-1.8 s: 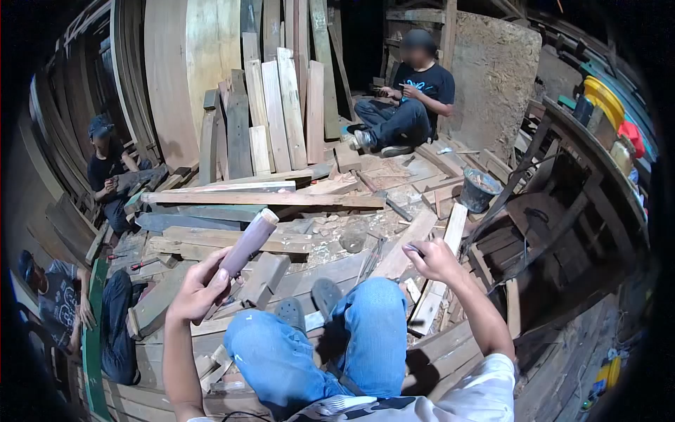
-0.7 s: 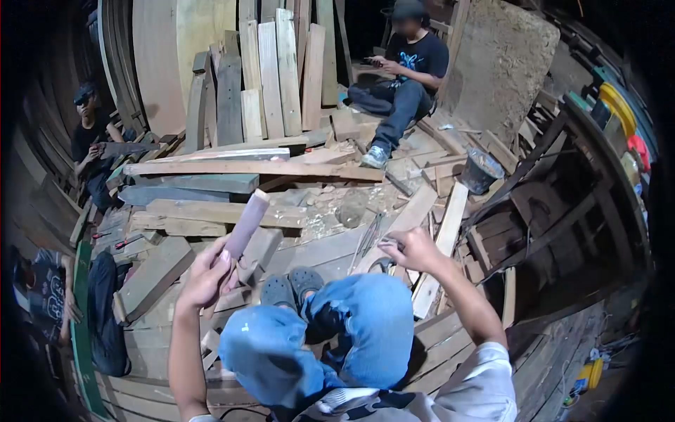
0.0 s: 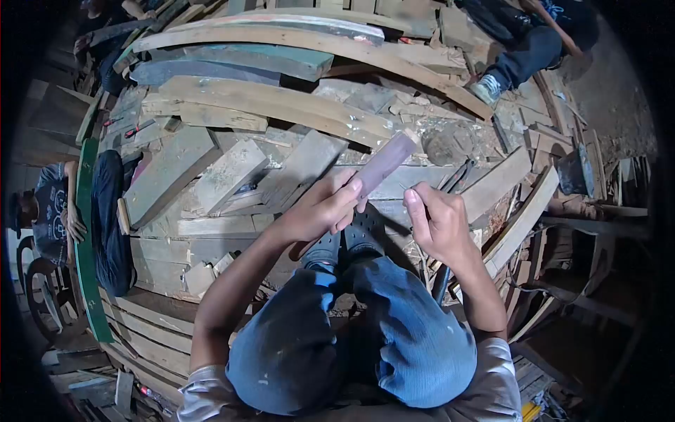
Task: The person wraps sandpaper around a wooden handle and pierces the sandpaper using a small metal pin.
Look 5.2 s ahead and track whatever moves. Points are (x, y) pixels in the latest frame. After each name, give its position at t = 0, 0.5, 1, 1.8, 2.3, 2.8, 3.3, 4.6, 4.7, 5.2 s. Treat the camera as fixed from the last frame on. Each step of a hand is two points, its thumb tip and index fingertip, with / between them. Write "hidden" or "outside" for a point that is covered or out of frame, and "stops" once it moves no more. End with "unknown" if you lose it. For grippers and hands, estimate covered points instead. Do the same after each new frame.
wooden handle wrapped in sandpaper: (374, 174) (369, 176) (353, 190) (355, 189) (359, 198) (354, 199) (354, 197) (343, 188) stops
small metal pin: (409, 190) (381, 178) (367, 186) (374, 178) (372, 194) (369, 193) (374, 182) (362, 189) (363, 189) (365, 194)
left hand: (361, 175)/(363, 197) (361, 184)/(370, 175) (355, 204)/(352, 171) (356, 203)/(357, 175) (360, 210)/(361, 183) (357, 210)/(359, 184) (357, 209)/(356, 183) (341, 192)/(352, 198) (344, 191)/(353, 199) (345, 197)/(345, 205)
right hand: (407, 191)/(415, 201) (384, 183)/(394, 189) (374, 193)/(382, 194) (380, 183)/(389, 182) (376, 196)/(382, 198) (375, 193)/(380, 193) (379, 184)/(385, 186) (368, 195)/(376, 202) (371, 194)/(379, 201) (373, 201)/(374, 201)

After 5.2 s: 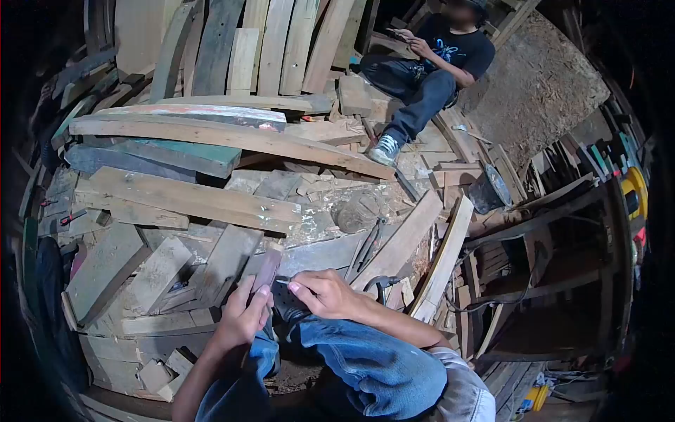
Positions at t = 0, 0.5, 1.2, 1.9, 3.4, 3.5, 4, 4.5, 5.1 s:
small metal pin: (284, 281) (280, 282) (276, 285) (275, 287) (281, 272) (282, 272) (284, 277) (285, 267) (286, 268)
left hand: (267, 286)/(269, 293) (274, 290)/(276, 296) (272, 292)/(265, 261) (272, 295)/(260, 266) (279, 300)/(263, 290) stops
right hand: (292, 285)/(293, 284) (290, 285)/(292, 283) (285, 289)/(292, 287) (285, 289)/(288, 284) (291, 277)/(294, 272) (291, 277)/(293, 274) (296, 276)/(299, 273) stops

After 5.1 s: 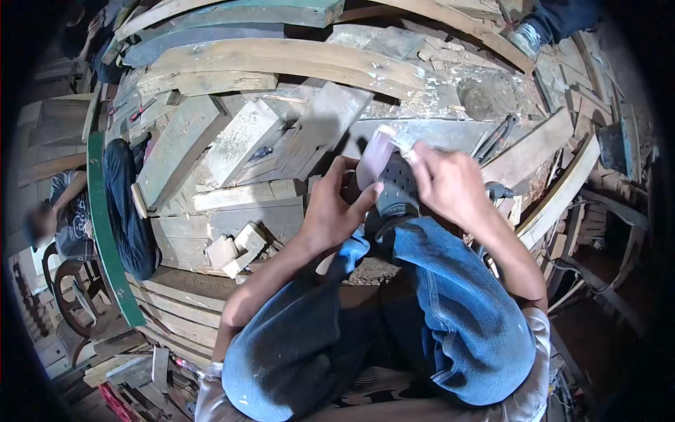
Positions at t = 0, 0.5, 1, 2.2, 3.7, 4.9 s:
wooden handle wrapped in sandpaper: (372, 164) (380, 168) (385, 167) (338, 149) (366, 144) (377, 152)
small metal pin: (400, 147) (399, 144) (417, 138) (443, 88) (374, 147) (396, 135)
left hand: (378, 185)/(363, 169) (384, 191)/(369, 172) (388, 190)/(371, 170) (340, 153)/(351, 147) (369, 168)/(348, 120) (379, 175)/(366, 116)
right hand: (414, 158)/(417, 156) (414, 160)/(416, 152) (426, 149)/(433, 151) (459, 123)/(444, 85) (384, 147)/(396, 147) (403, 145)/(415, 143)

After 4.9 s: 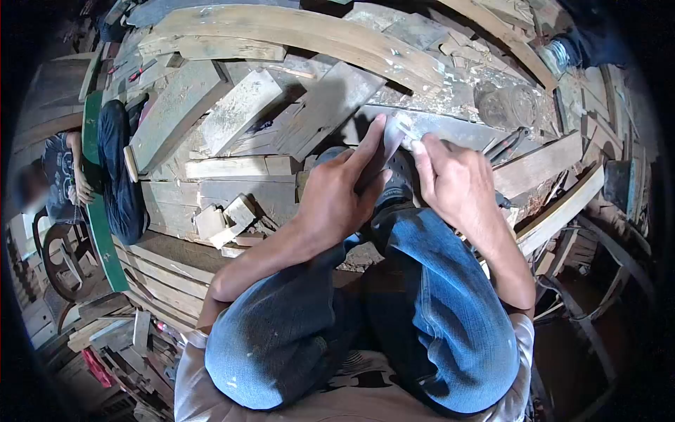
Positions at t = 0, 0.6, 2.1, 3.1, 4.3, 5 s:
small metal pin: (407, 136) (411, 130) (399, 129) (394, 138) (391, 143) (392, 135)
left hand: (382, 175)/(378, 111) (383, 175)/(377, 111) (378, 171)/(363, 117) (377, 172)/(366, 112) (379, 173)/(365, 113) (379, 174)/(369, 123)
right hand: (414, 149)/(426, 147) (417, 142)/(427, 143) (407, 145)/(416, 139) (406, 149)/(412, 139) (398, 146)/(407, 146) (399, 144)/(408, 143)

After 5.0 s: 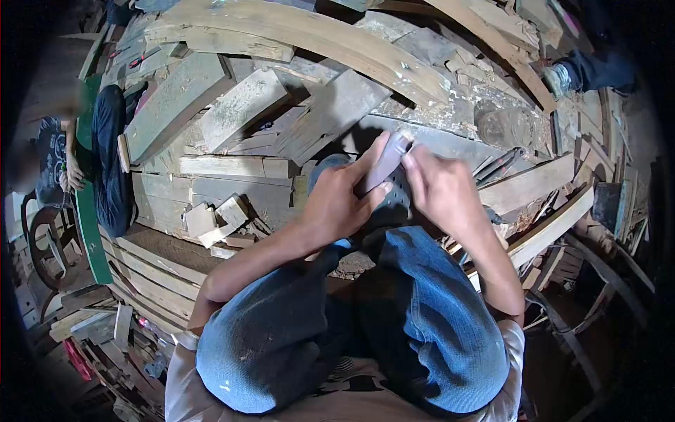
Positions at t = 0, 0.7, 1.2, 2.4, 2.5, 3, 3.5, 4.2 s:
wooden handle wrapped in sandpaper: (384, 167) (379, 164) (381, 160) (365, 167) (368, 165) (373, 174) (362, 173) (365, 175)
small metal pin: (402, 150) (406, 143) (405, 153) (396, 193) (399, 193) (407, 207) (396, 207) (393, 206)
left hand: (385, 187)/(379, 135) (381, 185)/(375, 160) (377, 185)/(363, 167) (381, 193)/(368, 110) (383, 190)/(373, 113) (390, 208)/(385, 116) (381, 208)/(368, 115) (383, 205)/(374, 120)
right hand: (407, 159)/(416, 158) (411, 156)/(418, 156) (407, 164)/(413, 167) (399, 199)/(409, 206) (402, 200)/(412, 208) (410, 214)/(418, 219) (402, 212)/(406, 211) (397, 209)/(401, 206)

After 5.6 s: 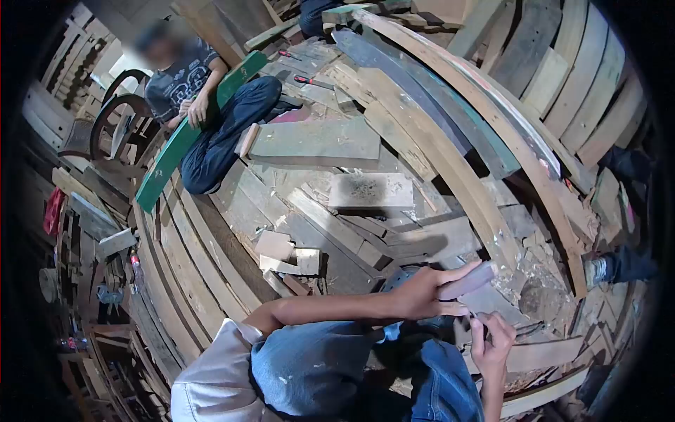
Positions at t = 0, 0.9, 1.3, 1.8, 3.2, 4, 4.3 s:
small metal pin: (471, 314) (478, 306) (475, 294) (467, 295) (461, 299) stops
left hand: (464, 316)/(483, 256) (459, 311)/(471, 266) (453, 313)/(463, 278) (451, 308)/(454, 298) (451, 305)/(454, 292) (450, 307)/(455, 291) (451, 307)/(452, 301)
right hand: (475, 317)/(477, 315) (478, 310)/(481, 311) (478, 301)/(479, 304) (469, 302)/(473, 305) (463, 307)/(471, 308) stops

